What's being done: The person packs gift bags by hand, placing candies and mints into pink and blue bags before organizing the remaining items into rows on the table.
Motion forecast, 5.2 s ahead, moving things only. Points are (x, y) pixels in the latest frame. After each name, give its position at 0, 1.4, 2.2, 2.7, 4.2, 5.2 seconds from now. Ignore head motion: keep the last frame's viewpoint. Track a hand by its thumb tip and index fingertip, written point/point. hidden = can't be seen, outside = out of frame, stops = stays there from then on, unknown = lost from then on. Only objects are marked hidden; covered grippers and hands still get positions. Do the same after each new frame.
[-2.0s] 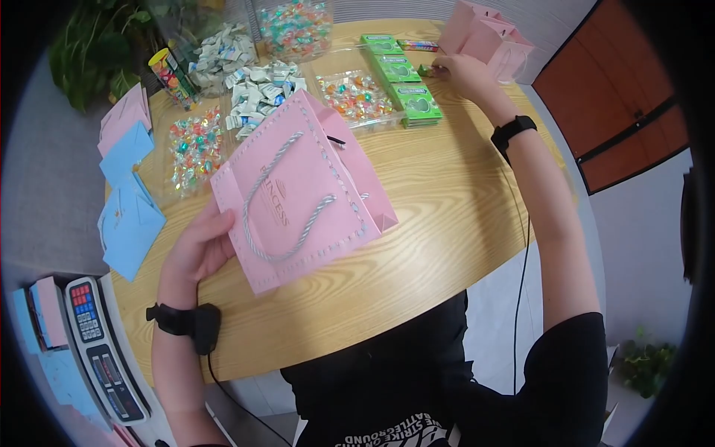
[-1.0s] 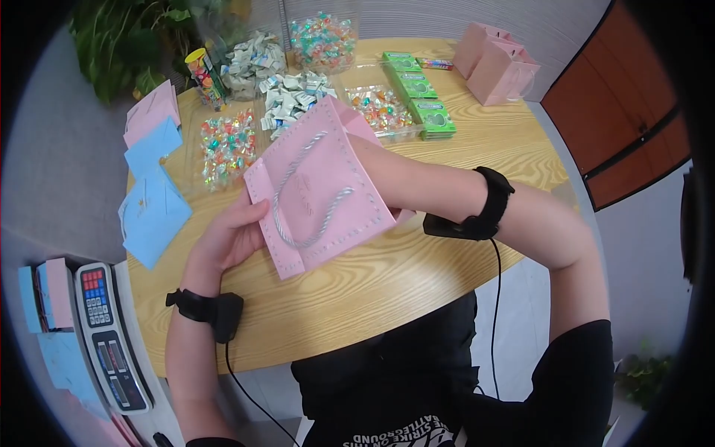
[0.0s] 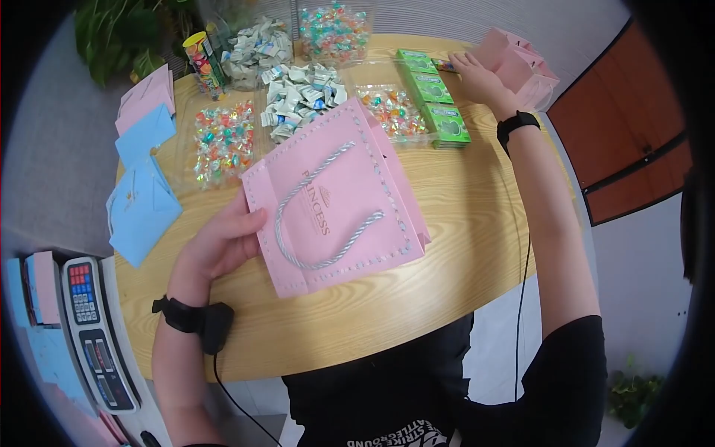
pink gift bag with rope handles: (333, 197) (313, 204) (312, 215) (328, 235) (534, 224) (554, 118)
colorful candy stick pack: (447, 66) hidden hidden (322, 221) hidden hidden
left hand: (262, 209)/(272, 171) (262, 206)/(277, 165) (259, 222)/(276, 174) (281, 263)/(287, 186) (468, 237)/(496, 128) (547, 103)/(555, 85)
right hand: (462, 74)/(449, 55) (319, 197)/(306, 164) (351, 180)/(343, 147) (393, 235)/(353, 166) (590, 105)/(551, 49) (571, 117)/(571, 98)

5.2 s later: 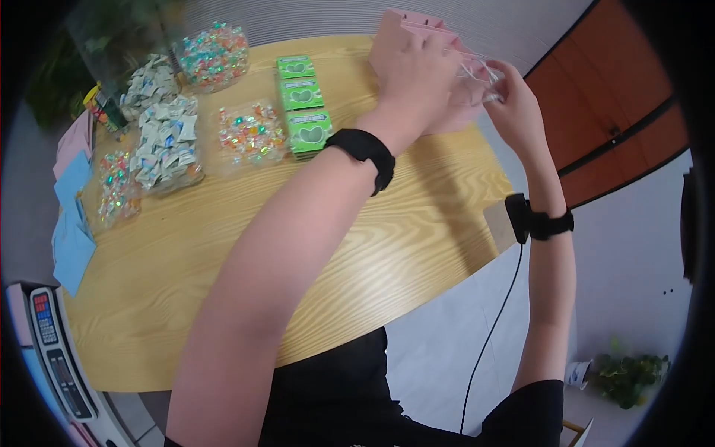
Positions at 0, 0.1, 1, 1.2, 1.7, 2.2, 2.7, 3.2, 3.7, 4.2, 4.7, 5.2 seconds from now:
pink gift bag with rope handles: (464, 98) (468, 92) (448, 92) stops
blue gift bag with rope handles: (73, 248) (73, 248) (73, 248) (73, 248) (73, 248) (73, 248) (73, 248) (73, 248) (69, 253) (99, 163) (108, 93) (102, 105)
left hand: (446, 81)/(454, 56) (454, 88)/(451, 70) (157, 162)/(164, 144) (66, 158)/(66, 151) (79, 195)/(84, 185) (83, 193)/(83, 186) (81, 175)/(78, 171) (83, 178)/(83, 168) (77, 260)/(72, 247) (102, 226)/(106, 208) (87, 119)/(85, 116) (52, 135)/(72, 108)
right hand: (486, 93)/(486, 70) (481, 115)/(484, 90) (433, 140)/(447, 126) (398, 102)/(419, 79) (171, 152)/(196, 125) (178, 147)/(201, 118) (175, 149)/(196, 116) (179, 147)/(197, 115) (167, 174)/(181, 140) (95, 140)/(127, 88) (104, 106)/(143, 50) (101, 144)/(122, 140)

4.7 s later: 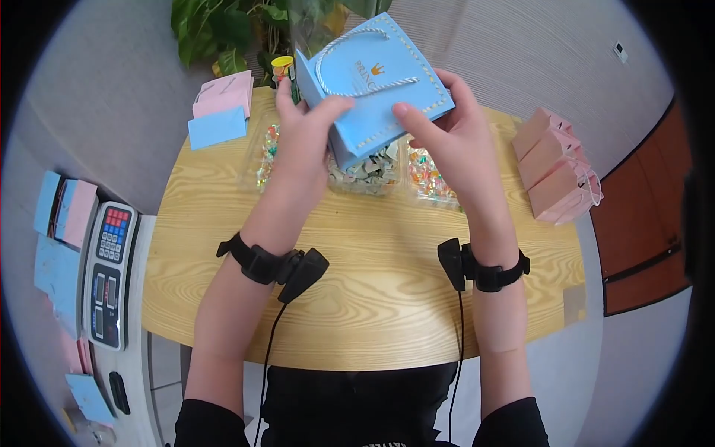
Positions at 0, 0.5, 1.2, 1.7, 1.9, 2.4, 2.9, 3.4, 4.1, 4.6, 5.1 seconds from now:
blue gift bag with rope handles: (374, 87) (347, 89) (416, 160) (405, 156) (394, 170) (249, 238) (279, 257) (289, 243) (290, 236) (294, 232) (297, 231)
left hand: (351, 96)/(303, 82) (276, 76)/(299, 66) (365, 112)/(370, 90) (331, 95)/(353, 91) (286, 121)/(321, 119) (203, 197)/(229, 186) (224, 226)/(256, 205) (231, 231)/(263, 206) (228, 221)/(259, 206) (235, 222)/(262, 204) (236, 221)/(265, 205)
right hand: (399, 106)/(420, 76) (383, 134)/(387, 139) (402, 187)/(407, 147) (370, 163)/(380, 123) (359, 218)/(371, 174) (396, 187)/(386, 150) (411, 171)/(413, 145) (352, 145)/(369, 106) (344, 161)/(347, 127) (345, 156)/(345, 130) (346, 148)/(349, 130)

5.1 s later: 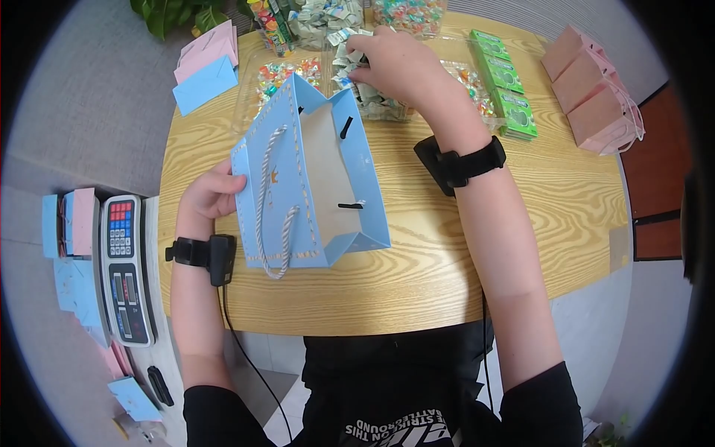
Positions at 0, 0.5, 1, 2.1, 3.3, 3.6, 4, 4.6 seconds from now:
handful of white wrapped candies: (355, 63) (359, 54) (363, 40) (300, 111) hidden hidden hidden hidden
handful of white wrapped candies: hidden hidden hidden hidden hidden hidden (361, 79) (368, 63)
left hand: (235, 179)/(270, 153) (235, 177)/(268, 153) (233, 186)/(266, 152) (231, 177)/(264, 148) (231, 176)/(264, 146) (229, 181)/(258, 152) stops
right hand: (355, 72)/(355, 51) (363, 63)/(354, 39) (360, 50)/(358, 28) (302, 123)/(285, 94) (301, 146)/(295, 136) (314, 38)/(307, 28) (360, 101)/(356, 59) (373, 76)/(363, 64)

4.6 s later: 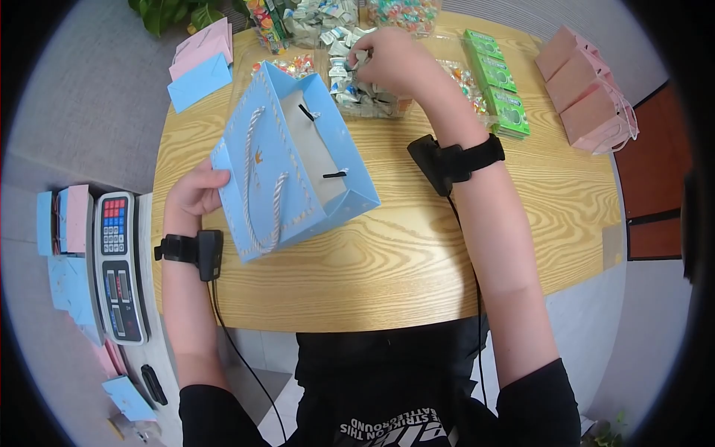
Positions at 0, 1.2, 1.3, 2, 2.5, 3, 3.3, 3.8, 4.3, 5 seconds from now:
handful of white wrapped candies: (361, 60) (276, 109) (276, 109) hidden hidden hidden hidden hidden hidden hidden
handful of white wrapped candies: hidden hidden hidden hidden (349, 72) (359, 47) (360, 36) (365, 33) (270, 49) (277, 112)
single white wrapped candy: hidden hidden hidden hidden hidden hidden hidden hidden (237, 43) (325, 293)
right hand: (366, 74)/(356, 62) (272, 132)/(265, 114) (274, 137)/(264, 121) (343, 85)/(341, 37) (352, 88)/(342, 56) (357, 60)/(351, 34) (354, 55)/(352, 34) (361, 44)/(356, 23) (269, 66)/(254, 49) (274, 135)/(263, 102)

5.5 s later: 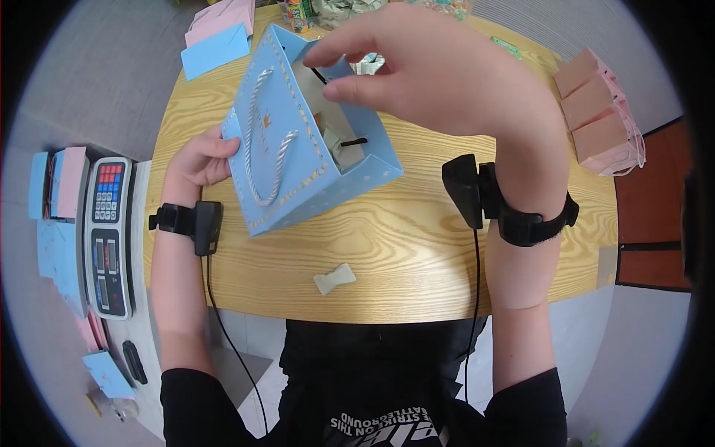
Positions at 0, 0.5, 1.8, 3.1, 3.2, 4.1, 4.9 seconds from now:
blue gift bag with rope handles: (307, 134) (276, 129) (285, 125) (293, 145) (291, 147) (273, 145) (292, 140)
handful of white wrapped candies: hidden hidden (383, 43) (316, 85) (299, 95) hidden hidden
left hand: (228, 139)/(260, 119) (208, 141)/(237, 117) (214, 137)/(243, 116) (215, 150)/(248, 125) stops
right hand: (350, 95)/(341, 83) (382, 229)/(371, 190) (383, 50)/(380, 38) (329, 111)/(298, 86) (307, 113)/(288, 98) (340, 149)/(340, 147) (372, 95)/(370, 51)

